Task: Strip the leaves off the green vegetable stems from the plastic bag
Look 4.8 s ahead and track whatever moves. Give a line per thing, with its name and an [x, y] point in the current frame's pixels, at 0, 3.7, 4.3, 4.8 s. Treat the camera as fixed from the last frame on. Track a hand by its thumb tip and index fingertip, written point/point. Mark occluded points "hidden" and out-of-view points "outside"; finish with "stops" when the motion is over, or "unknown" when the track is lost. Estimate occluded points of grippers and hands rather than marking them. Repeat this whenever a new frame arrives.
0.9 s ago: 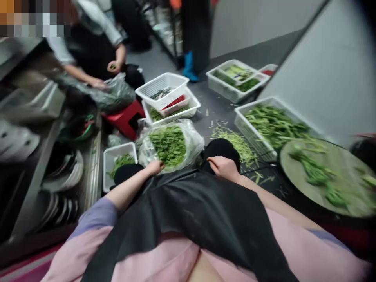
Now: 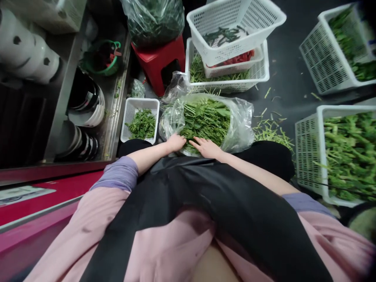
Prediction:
bunch of leafy green stems: hidden [200, 119] [194, 109] [216, 87]
left hand: [182, 143]/[183, 144] [182, 114]/[186, 109] [186, 113]/[188, 101] [181, 108]/[184, 105]
right hand: [199, 149]/[191, 144] [210, 153]/[211, 152] [200, 115]/[200, 111] [218, 103]/[216, 100]

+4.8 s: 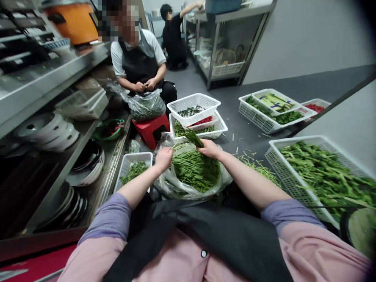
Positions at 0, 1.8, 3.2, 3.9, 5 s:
bunch of leafy green stems: [194, 139] [210, 142] [209, 128] [162, 154] [173, 160]
left hand: [172, 156]/[175, 153] [203, 138]/[198, 143] [180, 185]/[179, 181] [156, 130]/[160, 141] [179, 144]/[177, 145]
right hand: [198, 149]/[196, 147] [201, 144]/[203, 139] [195, 130]/[200, 131] [185, 172]/[185, 171] [190, 153]/[192, 153]

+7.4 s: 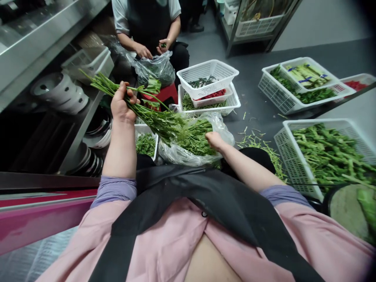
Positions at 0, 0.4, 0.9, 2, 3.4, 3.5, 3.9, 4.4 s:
bunch of leafy green stems: [141, 110] [147, 113] [150, 115] [137, 111] [157, 116] [161, 118] [169, 122] [174, 127]
left hand: [124, 81]/[129, 85] [123, 79]/[130, 82] [146, 85]/[146, 91] [118, 78]/[119, 87] [156, 90]/[152, 95] [161, 92]/[156, 97] [171, 100]/[168, 103] [182, 105]/[177, 106]
right hand: [204, 135]/[204, 139] [199, 130]/[194, 128] [201, 111]/[200, 112] [200, 147]/[195, 145] [200, 126]/[194, 125] [196, 125]/[191, 127] [210, 118]/[215, 122] [194, 125]/[194, 126]

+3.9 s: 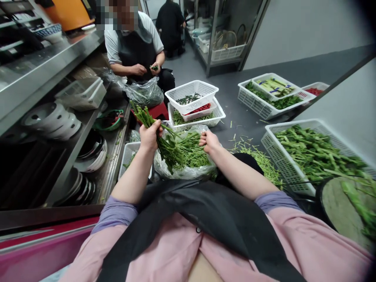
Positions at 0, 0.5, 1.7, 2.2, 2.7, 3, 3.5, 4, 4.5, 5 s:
bunch of leafy green stems: [160, 139] [165, 143] [168, 149] [168, 154] [151, 141] [167, 146] [162, 146] [161, 149] [158, 134] [141, 139]
single leafy green stem: hidden hidden hidden hidden hidden hidden [203, 104] [226, 94] [176, 133] [152, 126]
left hand: [161, 120]/[158, 123] [170, 124]/[167, 125] [179, 138]/[175, 141] [180, 140]/[175, 143] [146, 118]/[147, 126] [164, 122]/[163, 127] [169, 129]/[168, 128] [165, 128]/[164, 126] [168, 116]/[163, 119] [141, 110]/[137, 117]
right hand: [198, 132]/[203, 135] [184, 140]/[185, 141] [183, 140]/[185, 143] [178, 146]/[179, 147] unknown

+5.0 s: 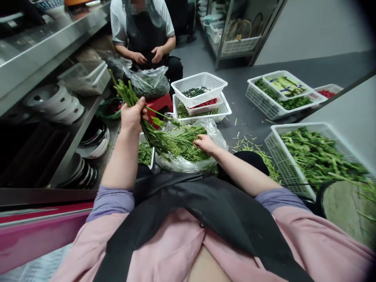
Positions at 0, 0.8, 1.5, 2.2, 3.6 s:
bunch of leafy green stems: [147, 128] [147, 127] [151, 130] [164, 130] [174, 134]
left hand: [150, 97]/[144, 104] [147, 98]/[142, 106] [150, 99]/[146, 105] [166, 107]/[162, 110] [190, 117]/[184, 120]
right hand: [193, 142]/[193, 143] [183, 136]/[183, 138] [187, 130]/[186, 132] [187, 133]/[188, 135] [203, 127]/[207, 131]

